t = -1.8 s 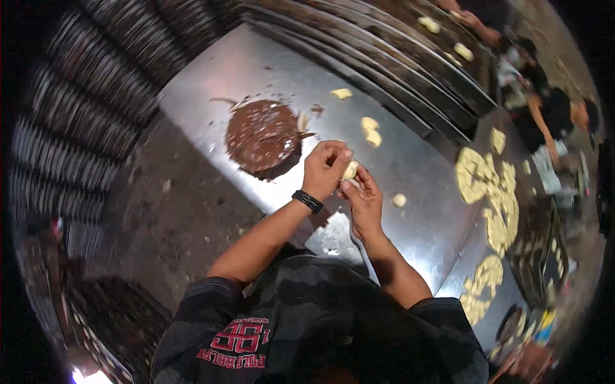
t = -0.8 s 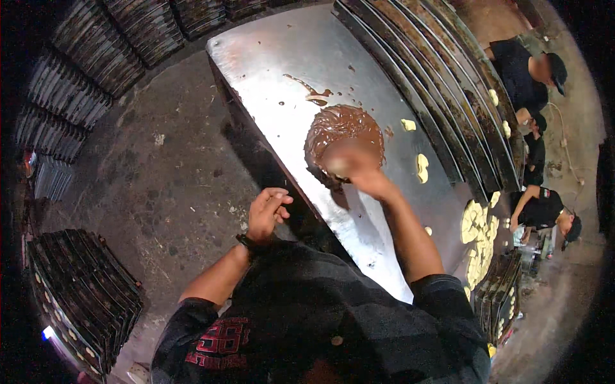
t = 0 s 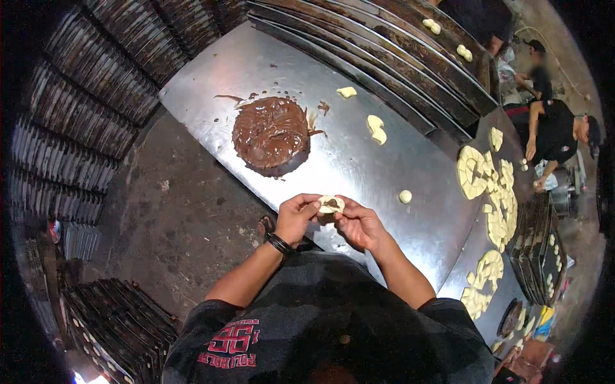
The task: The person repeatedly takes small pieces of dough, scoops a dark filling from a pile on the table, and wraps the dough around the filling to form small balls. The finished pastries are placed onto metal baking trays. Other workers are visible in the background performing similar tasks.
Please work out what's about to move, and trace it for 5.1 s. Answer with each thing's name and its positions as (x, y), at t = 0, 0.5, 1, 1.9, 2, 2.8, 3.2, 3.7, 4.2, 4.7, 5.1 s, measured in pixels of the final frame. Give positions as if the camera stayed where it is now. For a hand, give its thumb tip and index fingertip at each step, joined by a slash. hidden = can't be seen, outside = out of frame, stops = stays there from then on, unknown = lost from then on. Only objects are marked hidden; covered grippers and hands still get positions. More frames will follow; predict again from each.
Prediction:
small filled dough piece: (331, 204) (323, 181) (356, 214) (400, 212) (421, 204) (416, 204) stops
small filled dough piece: (380, 135) (380, 135) (380, 135) (380, 135) (380, 135) (378, 164) (312, 189) (277, 178) (294, 170) (347, 209) (338, 204)
left hand: (318, 203)/(322, 197) (326, 203)/(336, 192) (313, 205)/(321, 201) (285, 203)/(294, 202) (298, 205)/(307, 203) (309, 210)/(316, 205) (312, 169)/(310, 159) (253, 197)/(269, 191) (235, 184)/(246, 179) (332, 206)/(336, 203) (330, 210)/(337, 198)
right hand: (345, 210)/(336, 196) (336, 199)/(337, 190) (357, 211)/(356, 209) (403, 206)/(402, 207) (423, 192)/(417, 197) (373, 165)/(383, 155) (314, 196)/(320, 182) (292, 181)/(279, 171) (309, 173)/(302, 163) (356, 219)/(349, 203) (346, 204)/(346, 200)

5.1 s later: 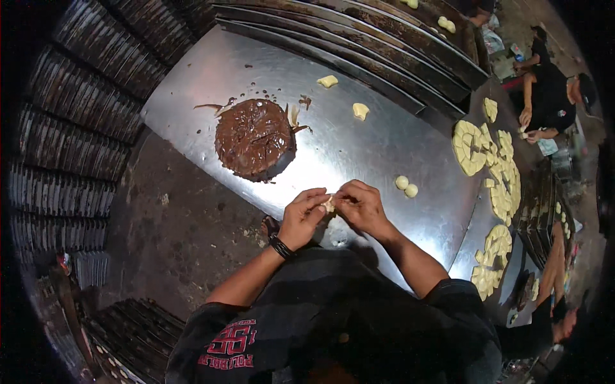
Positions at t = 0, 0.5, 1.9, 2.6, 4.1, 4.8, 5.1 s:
small filled dough piece: (329, 204) (367, 217) (408, 173) stops
small filled dough piece: (360, 111) (360, 111) (360, 111) (319, 206) (332, 214) (370, 209) (384, 228)
left hand: (323, 209)/(329, 196) (327, 222)/(337, 220) (259, 188)/(271, 185) (302, 193)/(299, 187) (319, 215)/(320, 208) (338, 218)/(352, 212) (340, 221)/(345, 216)
right hand: (339, 201)/(339, 196) (362, 248)/(364, 238) (397, 151)/(399, 138) (315, 215)/(318, 193) (348, 219)/(335, 204) (378, 216)/(378, 208) (380, 244)/(385, 247)

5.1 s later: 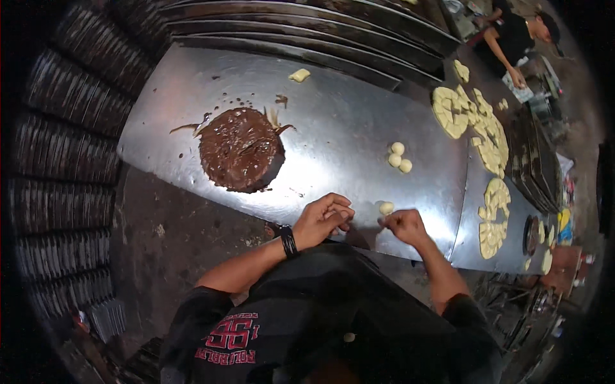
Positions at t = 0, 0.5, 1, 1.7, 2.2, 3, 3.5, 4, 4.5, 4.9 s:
small round dough ball: (394, 159) (394, 159) (394, 159) (390, 161) (345, 90) outside stops
small filled dough piece: (406, 166) (406, 166) (406, 166) (400, 167) (352, 105) outside outside hidden hidden hidden
small filled dough piece: (398, 149) (398, 149) (398, 149) (394, 149) (346, 84) outside outside hidden hidden hidden
small filled dough piece: (386, 208) (398, 180) (408, 153) (400, 152) (357, 91) outside outside hidden hidden hidden
small filled dough piece: (300, 75) (300, 75) (300, 75) (300, 75) (300, 75) (300, 75) (311, 136) (315, 228) (258, 169) (302, 180)
left hand: (345, 211)/(349, 205) (341, 220)/(344, 212) (317, 215)/(322, 209) (306, 197)/(313, 195) (299, 195)/(306, 190) (242, 185)/(256, 174) (285, 191)/(282, 182) (282, 197)/(294, 184) (228, 218)/(235, 211) (259, 183)/(279, 176)
right hand: (385, 224)/(392, 226) (395, 195)/(394, 190) (411, 144)/(409, 150) (396, 157)/(400, 151) (347, 99)/(351, 84) (282, 50)/(278, 52) (305, 141)/(306, 135) (317, 228)/(295, 210) (267, 167)/(254, 165) (314, 176)/(294, 163)

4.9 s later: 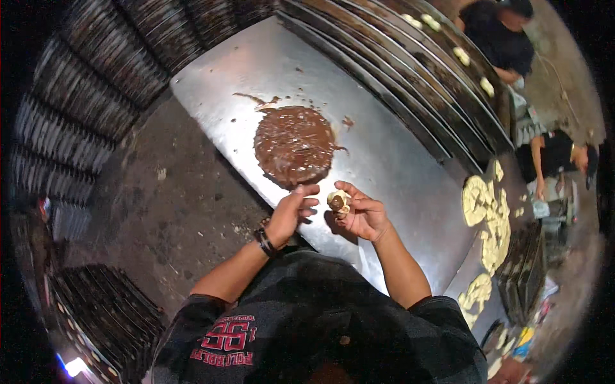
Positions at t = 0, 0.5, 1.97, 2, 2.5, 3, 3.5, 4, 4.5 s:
small filled dough piece: (338, 202) (363, 236) (392, 245) (395, 237) (380, 172) stops
slab of scored dough pieces: (471, 307) (471, 307) (471, 307) (471, 307) (471, 307) (471, 307) (471, 307) (457, 324) (449, 320)
left hand: (298, 186)/(316, 188) (352, 233)/(357, 227) (304, 232)/(313, 228) (300, 227)/(309, 224) (345, 222)/(349, 220) (435, 308)/(431, 300) (448, 316)/(444, 298) (449, 323)/(454, 312) (455, 299)/(454, 301)
right hand: (352, 203)/(338, 184) (370, 237)/(367, 226) (385, 240)/(390, 234) (388, 237)/(394, 230) (377, 210)/(396, 202) (460, 330)/(468, 336) (462, 318)/(468, 319) (459, 325)/(460, 321) (456, 324)/(454, 313)

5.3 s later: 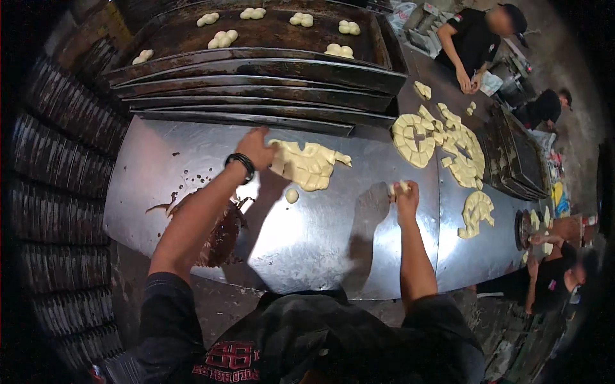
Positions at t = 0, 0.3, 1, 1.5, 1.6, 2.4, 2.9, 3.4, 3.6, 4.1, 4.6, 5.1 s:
small filled dough piece: (399, 188) (370, 211) (264, 287) (214, 259) (216, 263) (302, 268) (302, 257) (309, 266) (302, 254) (345, 256) (329, 232) (312, 206)
left hand: (274, 145)/(265, 131) (351, 188)/(348, 181) (239, 265)/(247, 251) (207, 300)/(208, 293) (207, 298)/(210, 290) (292, 272)/(297, 261) (298, 258)/(301, 245) (304, 269)/(300, 263) (303, 260)/(297, 248) (294, 273)/(299, 263) (287, 296)/(290, 285) (258, 274)/(262, 262)
right hand: (396, 184)/(400, 181) (371, 208)/(372, 200) (269, 281)/(255, 272) (229, 246)/(219, 245) (228, 250)/(220, 246) (313, 260)/(305, 251) (309, 249)/(307, 240) (315, 254)/(315, 249) (311, 256)/(310, 244) (349, 264)/(351, 259) (342, 231)/(341, 229) (313, 192)/(319, 187)

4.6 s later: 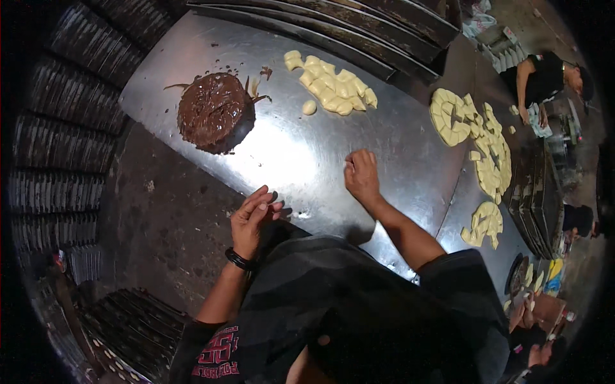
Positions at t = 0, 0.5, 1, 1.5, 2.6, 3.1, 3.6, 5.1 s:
small filled dough piece: (334, 157) (327, 124) (314, 118) stops
small filled dough piece: hidden hidden (355, 110) (372, 176) (427, 158) (290, 206) (212, 129) (303, 172)
small pale dough piece: hidden hidden hidden (362, 161) (292, 158) stops
left hand: (263, 203)/(271, 195) (244, 167)/(253, 159) (246, 168)/(256, 161) (319, 195)/(321, 185) (300, 174)/(297, 151) (280, 174)/(270, 155) (201, 180)/(204, 174) (298, 186)/(309, 177)
right hand: (348, 168)/(348, 165) (334, 115)/(341, 115) (345, 112)/(352, 113) (374, 186)/(381, 175) (432, 163)/(437, 155) (291, 207)/(286, 175) (220, 128)/(213, 127) (318, 184)/(316, 176)

